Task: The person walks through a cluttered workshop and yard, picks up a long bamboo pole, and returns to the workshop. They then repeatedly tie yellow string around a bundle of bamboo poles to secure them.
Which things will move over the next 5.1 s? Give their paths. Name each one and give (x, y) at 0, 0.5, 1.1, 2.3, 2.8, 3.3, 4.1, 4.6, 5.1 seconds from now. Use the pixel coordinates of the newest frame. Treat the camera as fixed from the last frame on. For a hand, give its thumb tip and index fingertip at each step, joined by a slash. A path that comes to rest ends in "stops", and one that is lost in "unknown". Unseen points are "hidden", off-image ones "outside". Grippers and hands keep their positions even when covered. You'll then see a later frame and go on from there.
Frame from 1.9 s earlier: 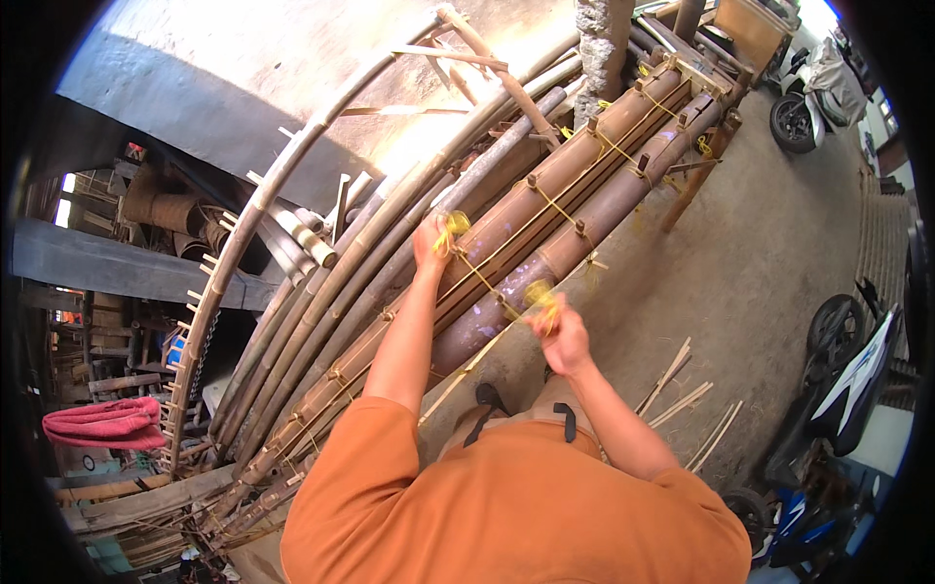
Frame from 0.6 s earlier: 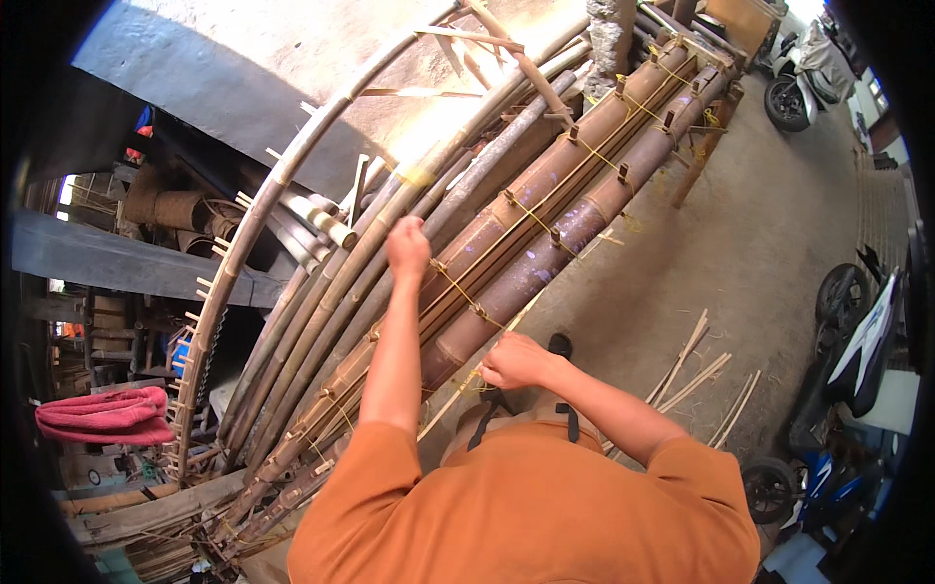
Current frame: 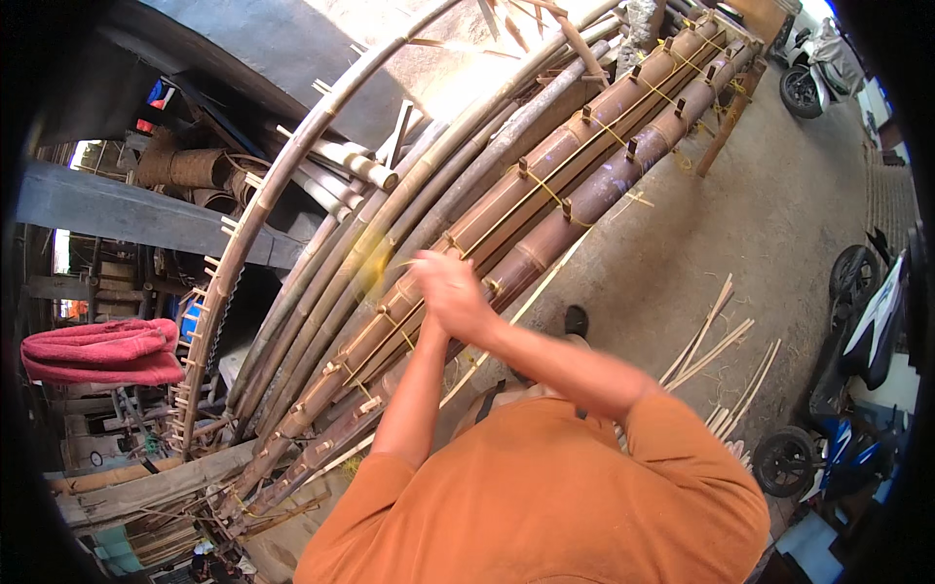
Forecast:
long flat bamboo strip: hidden hidden hidden hidden hidden hidden (673, 435) (693, 398) (706, 373)
yellow string: (416, 266) (479, 270) (468, 260) (468, 260) (468, 260) (468, 260) hidden hidden hidden
yellow string: (355, 380) (355, 380) hidden hidden (338, 396) (309, 387) hidden hidden hidden
left hand: (472, 269)/(463, 265) (463, 257)/(463, 261) (398, 230)/(397, 229) (368, 257)/(370, 257) (360, 373)/(363, 366) (363, 364)/(369, 359) (369, 270)/(360, 262) (612, 444)/(615, 425) (618, 442)/(621, 424)
right hand: (425, 262)/(427, 286) (476, 321)/(500, 325) (454, 393)/(445, 379) (411, 404)/(431, 399) (359, 384)/(353, 394) (316, 384)/(338, 391) (454, 404)/(454, 386) (642, 398)/(639, 399) (672, 387)/(671, 389)

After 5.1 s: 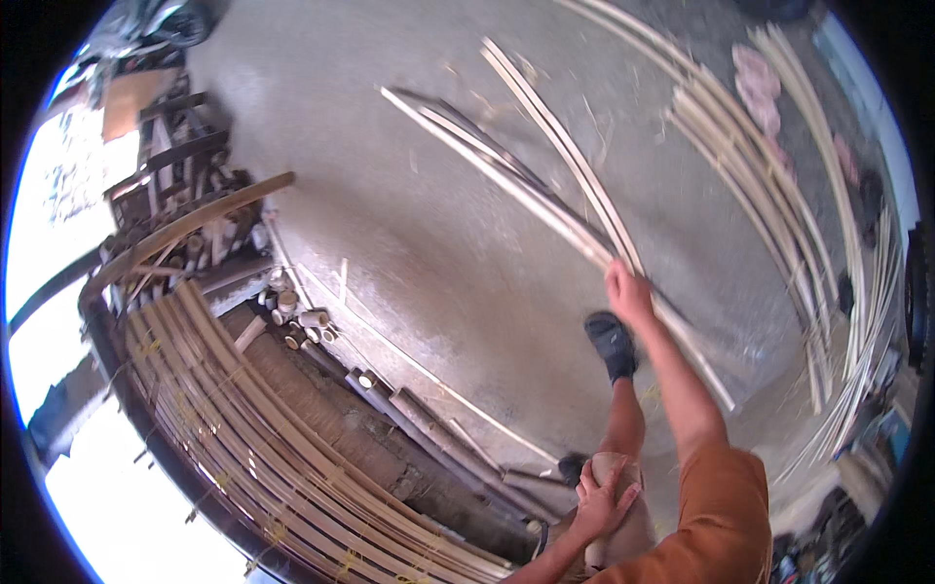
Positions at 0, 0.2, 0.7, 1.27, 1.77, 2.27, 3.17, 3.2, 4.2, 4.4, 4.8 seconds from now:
long flat bamboo strip: (577, 238) (211, 265) (151, 517) (216, 491) (192, 436) (200, 449) (211, 424) (212, 423) (220, 402) (229, 402) (248, 419)
yellow string: (197, 509) (197, 509) (197, 509) (197, 509) (145, 450) (135, 462) (122, 467) (122, 466) (103, 450) stops
yellow string: hidden hidden (180, 367) (180, 367) (180, 367) (180, 367) (180, 367) (180, 367) (167, 431) (156, 436) (128, 396)
left hand: (637, 488)/(622, 457) (605, 489)/(586, 462) outside (269, 583)/(278, 580) (155, 447)/(160, 446) (146, 450)/(150, 446) (142, 433)/(148, 429) (143, 433)/(148, 428) (133, 401)/(136, 400) (135, 403)/(143, 403) (130, 408)/(133, 400)
right hand: (611, 276)/(615, 271) (494, 370)/(499, 353) (208, 559)/(202, 547) (235, 490)/(249, 490) (125, 420)/(135, 418) (127, 420)/(133, 425) (131, 444)/(136, 438) (134, 450)/(138, 443) (128, 429)/(134, 413) (123, 434)/(128, 421) (120, 415)/(123, 394)

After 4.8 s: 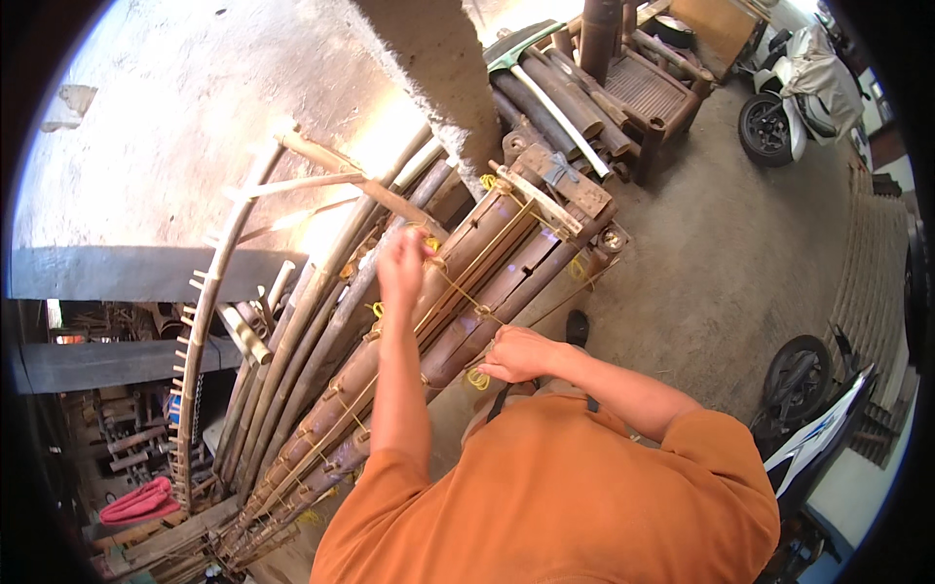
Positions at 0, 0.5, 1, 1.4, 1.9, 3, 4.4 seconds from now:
yellow string: (377, 318) (377, 318) (377, 318) (377, 318) (377, 318) (395, 361) (413, 335)
yellow string: (494, 185) (543, 240) (455, 204) (539, 223) (520, 214) stops
left hand: (417, 233)/(428, 235) (512, 225)/(500, 222) (514, 221)/(511, 224) (469, 158)/(479, 164) (372, 279)/(362, 275) (343, 291)/(354, 290) (314, 349)/(319, 344)
right hand: (479, 374)/(503, 371) (594, 248)/(582, 246) (462, 180)/(481, 200) (567, 311)/(583, 316) (466, 400)/(460, 394) (439, 426)/(457, 427) (385, 467)/(396, 463)

